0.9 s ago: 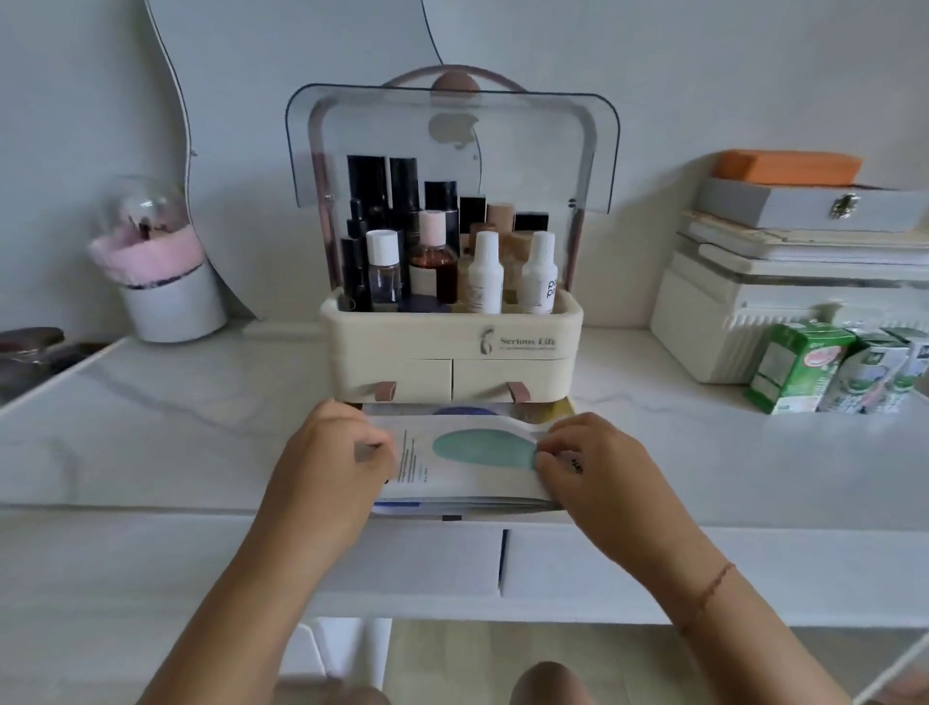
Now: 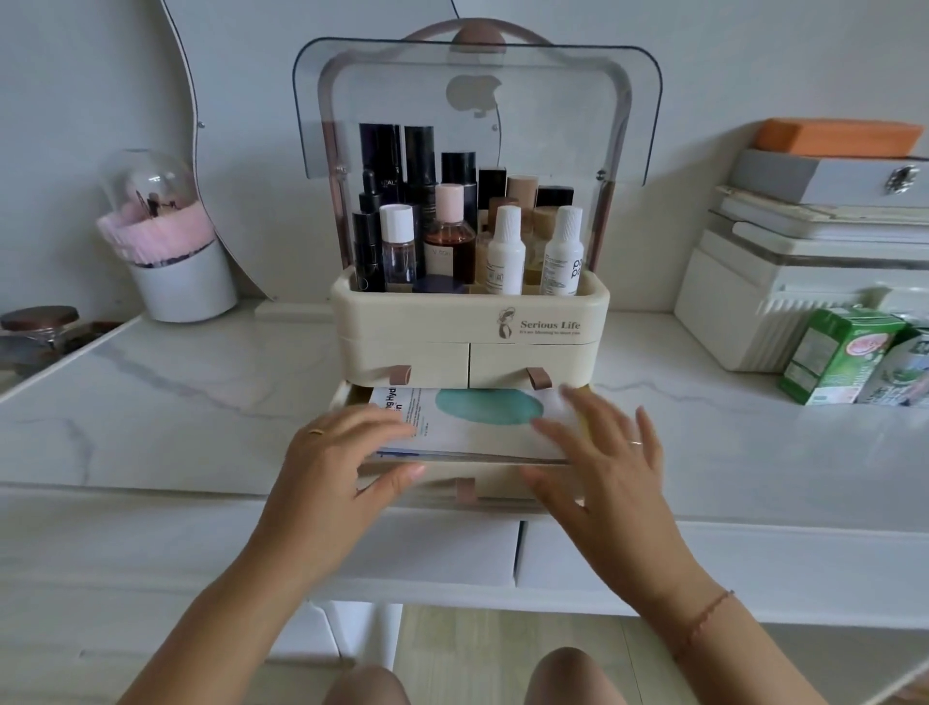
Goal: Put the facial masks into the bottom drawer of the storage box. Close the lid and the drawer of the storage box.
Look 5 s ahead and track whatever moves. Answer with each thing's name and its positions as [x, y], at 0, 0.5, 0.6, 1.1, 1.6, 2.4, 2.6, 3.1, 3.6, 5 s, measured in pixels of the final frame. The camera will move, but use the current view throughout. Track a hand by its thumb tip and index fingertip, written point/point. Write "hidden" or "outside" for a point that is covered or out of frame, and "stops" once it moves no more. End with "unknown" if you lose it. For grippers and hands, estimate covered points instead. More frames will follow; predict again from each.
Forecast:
stack of facial mask packets: [472, 419] [470, 393] hidden hidden hidden hidden hidden hidden hidden hidden
wide cream drawer with pink tab: [466, 484] [473, 419] [470, 413] stops
left hand: [427, 461]/[415, 422] [381, 419]/[352, 380] [379, 413]/[347, 370] [374, 409]/[355, 372] [378, 411]/[351, 367] [378, 416]/[348, 368] [377, 418]/[348, 368] [381, 413]/[347, 363] [377, 406]/[348, 362] [266, 196]/[274, 189]
right hand: [524, 463]/[530, 421] [557, 423]/[574, 404] [556, 418]/[572, 400] [618, 302]/[646, 273] [554, 257]/[569, 236] [546, 257]/[584, 225] [545, 224]/[593, 177] [498, 214]/[505, 193] [507, 209]/[506, 196] [643, 129]/[659, 79]

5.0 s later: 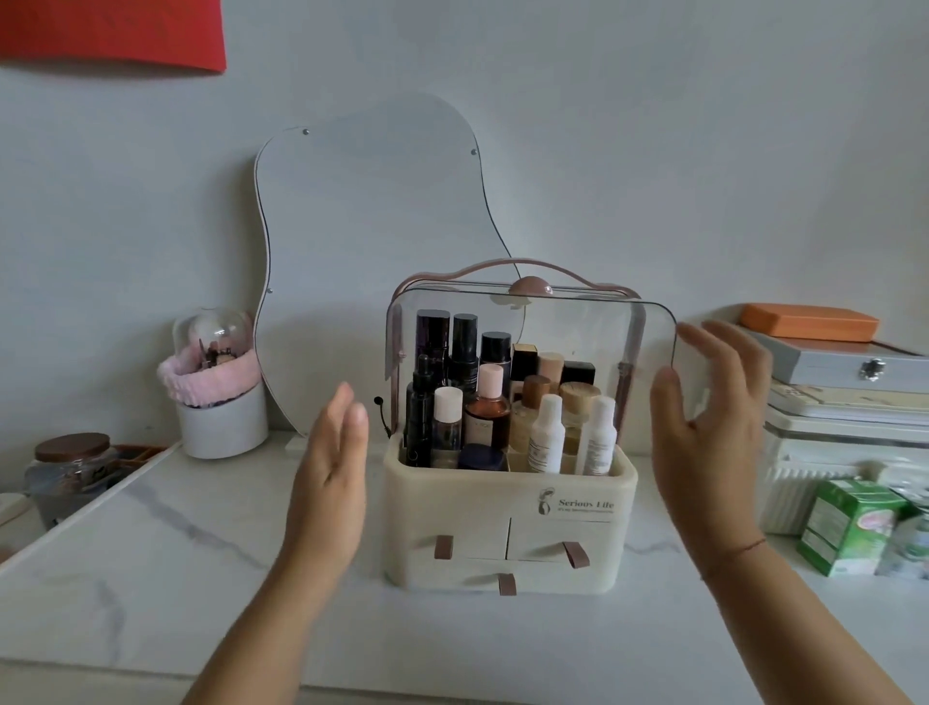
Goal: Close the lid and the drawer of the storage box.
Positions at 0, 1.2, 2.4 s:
wide cream drawer with pink tab: [507, 579] [506, 577] [643, 504]
cream cosmetics storage box: [509, 506] [510, 505] [646, 451]
clear storage box lid: [528, 314] [518, 350] [659, 333]
small white bottle: [597, 439] [597, 438] [714, 398]
small white bottle: [546, 438] [546, 436] [674, 395]
left hand: [356, 407]/[349, 381] [447, 524]/[400, 473] [584, 469]/[553, 433]
right hand: [667, 368]/[675, 330] [570, 541]/[590, 491] [703, 471]/[701, 512]

